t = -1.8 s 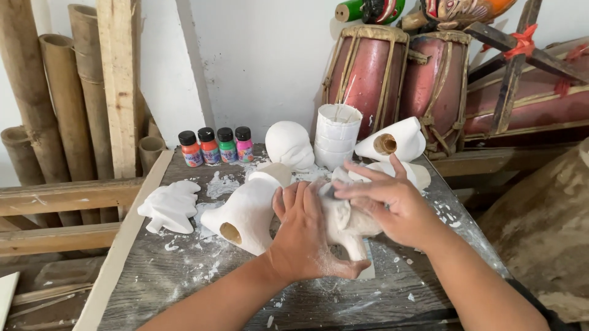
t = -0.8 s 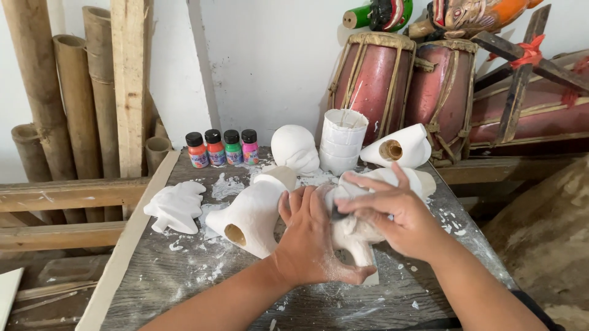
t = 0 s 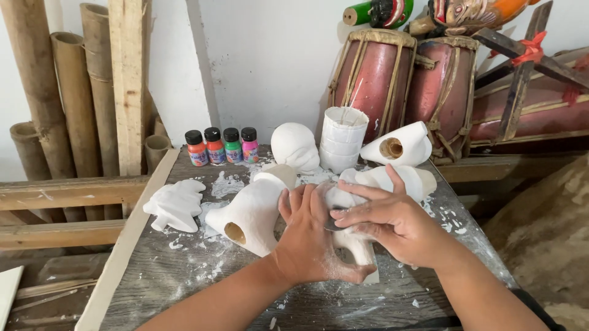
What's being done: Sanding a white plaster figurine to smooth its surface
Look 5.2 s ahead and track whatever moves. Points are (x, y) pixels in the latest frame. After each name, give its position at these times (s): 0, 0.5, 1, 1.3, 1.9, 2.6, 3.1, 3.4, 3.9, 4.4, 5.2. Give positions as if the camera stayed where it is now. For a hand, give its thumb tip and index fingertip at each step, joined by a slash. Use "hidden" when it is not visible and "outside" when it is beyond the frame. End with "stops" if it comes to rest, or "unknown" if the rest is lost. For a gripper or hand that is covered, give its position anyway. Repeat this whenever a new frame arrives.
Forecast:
white plaster head figurine: (350, 221) (350, 220) (351, 218) (351, 217) (349, 215) (342, 208) (342, 206) (342, 205) (334, 194) (330, 194) (328, 193)
small gray sandpaper piece: (335, 222) (336, 206) (344, 192) (344, 193) (341, 192) (338, 211) (347, 187) (348, 187) (358, 175) (351, 186) (341, 207)
left hand: (369, 273)/(330, 193) (371, 273)/(325, 202) (370, 270)/(323, 189) (370, 270)/(321, 190) (369, 269)/(320, 188) (366, 263)/(319, 186) (367, 258)/(313, 178) (367, 256)/(314, 178) (364, 240)/(304, 172) stops
right hand: (354, 227)/(338, 226) (356, 216)/(339, 214) (364, 197)/(347, 194) (362, 198)/(345, 195) (361, 202)/(345, 199) (356, 228)/(337, 231) (366, 201)/(352, 195) (365, 201)/(352, 195) (378, 181)/(364, 182) (370, 196)/(358, 192) (357, 221)/(345, 218)

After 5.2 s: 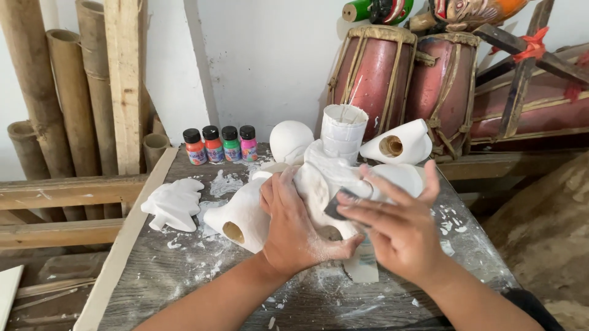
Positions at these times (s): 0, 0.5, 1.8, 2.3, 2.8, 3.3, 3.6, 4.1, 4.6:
white plaster head figurine: (326, 191) (327, 191) (335, 208) (341, 217) (333, 211) (342, 219) (342, 215) (332, 216) (334, 214)
small gray sandpaper piece: (339, 205) (335, 209) (357, 169) (350, 178) (360, 165) (379, 160) (373, 170) (345, 195) (351, 191)
left hand: (360, 237)/(299, 169) (365, 255)/(301, 171) (353, 212)/(314, 169) (370, 246)/(339, 185) (357, 225)/(335, 189) (363, 235)/(351, 197) (347, 207)/(334, 182) (352, 212)/(329, 194) (356, 215)/(331, 197)
right hand: (355, 219)/(343, 217) (354, 224)/(337, 225) (363, 169)/(352, 164) (364, 183)/(347, 166) (377, 169)/(364, 167) (393, 162)/(386, 157) (375, 172)/(367, 162) (354, 200)/(345, 209) (362, 195)/(350, 200)

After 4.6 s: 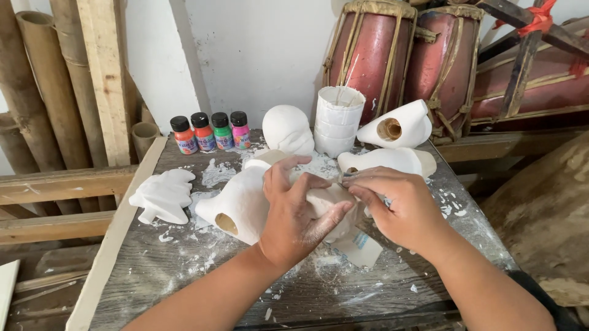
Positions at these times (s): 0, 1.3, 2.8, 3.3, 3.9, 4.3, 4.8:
white plaster head figurine: (329, 204) (322, 198) (331, 199) (325, 198) (322, 193) (320, 198) (321, 200)
left hand: (353, 205)/(325, 186) (355, 218)/(314, 173) (363, 227)/(322, 178) (357, 221)/(320, 178) (349, 210)/(315, 175) (348, 212)/(315, 181) (347, 211)/(318, 181)
right hand: (359, 184)/(346, 188) (385, 192)/(363, 192) (354, 185)/(342, 184) (351, 187)/(342, 187) (349, 180)/(339, 176) (340, 193)/(334, 192) (339, 193)/(331, 191)

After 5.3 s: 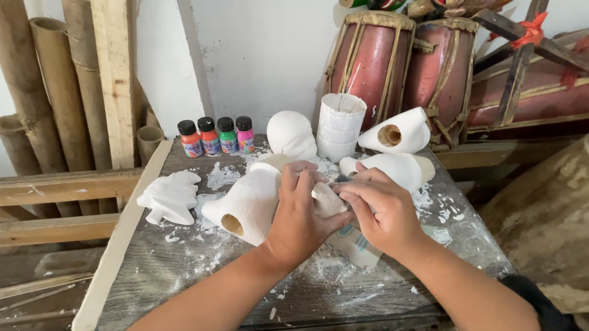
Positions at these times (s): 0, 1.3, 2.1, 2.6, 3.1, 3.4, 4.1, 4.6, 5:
white plaster head figurine: (327, 200) (330, 198) (331, 196) (336, 204) (333, 205) (333, 204) (335, 206) (333, 205) (338, 210)
left hand: (350, 215)/(323, 183) (352, 218)/(323, 185) (359, 223)/(323, 180) (366, 231)/(335, 189) (351, 205)/(331, 190) (352, 204)/(331, 189) (354, 208)/(332, 193) stops
right hand: (342, 192)/(334, 190) (346, 183)/(339, 182) (345, 176)/(334, 179) (355, 170)/(337, 169) (343, 180)/(330, 184) (341, 188)/(326, 196) (347, 181)/(333, 183) (345, 187)/(333, 191) (347, 182)/(333, 186)

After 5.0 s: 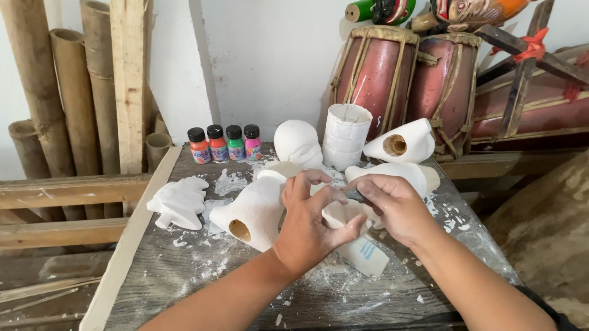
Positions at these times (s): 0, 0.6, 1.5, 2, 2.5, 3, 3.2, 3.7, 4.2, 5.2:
small gray sandpaper piece: (352, 192) (352, 191) (348, 189) (341, 190) (343, 189) (341, 188) (352, 190) stops

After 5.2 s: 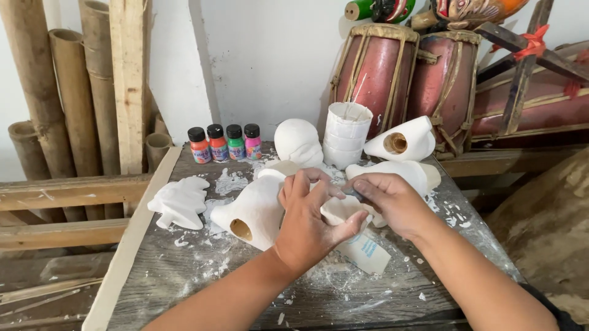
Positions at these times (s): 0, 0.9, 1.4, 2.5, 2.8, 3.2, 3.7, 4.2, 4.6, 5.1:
white plaster head figurine: (342, 211) (339, 208) (338, 207) (340, 208) (339, 209) (338, 207) (338, 206) (344, 206) (342, 205) (351, 191)
small gray sandpaper piece: (349, 189) hidden hidden (351, 189) (350, 189) (359, 184) (364, 189) (369, 180) (359, 192) hidden
left hand: (363, 217)/(338, 199) (361, 214)/(336, 196) (360, 211)/(335, 195) (362, 213)/(337, 197) (360, 214)/(335, 197) (359, 209)/(332, 195) (360, 210)/(334, 191) (358, 205)/(341, 182) (320, 205)/(319, 169) (377, 235)/(330, 165)
right hand: (355, 185)/(340, 189) (354, 192)/(338, 195) (353, 186)/(339, 189) (364, 178)/(345, 182) (360, 180)/(343, 184) (370, 174)/(354, 177) (353, 187)/(342, 183) (366, 173)/(352, 160) (331, 229)/(331, 172) (369, 161)/(352, 172)

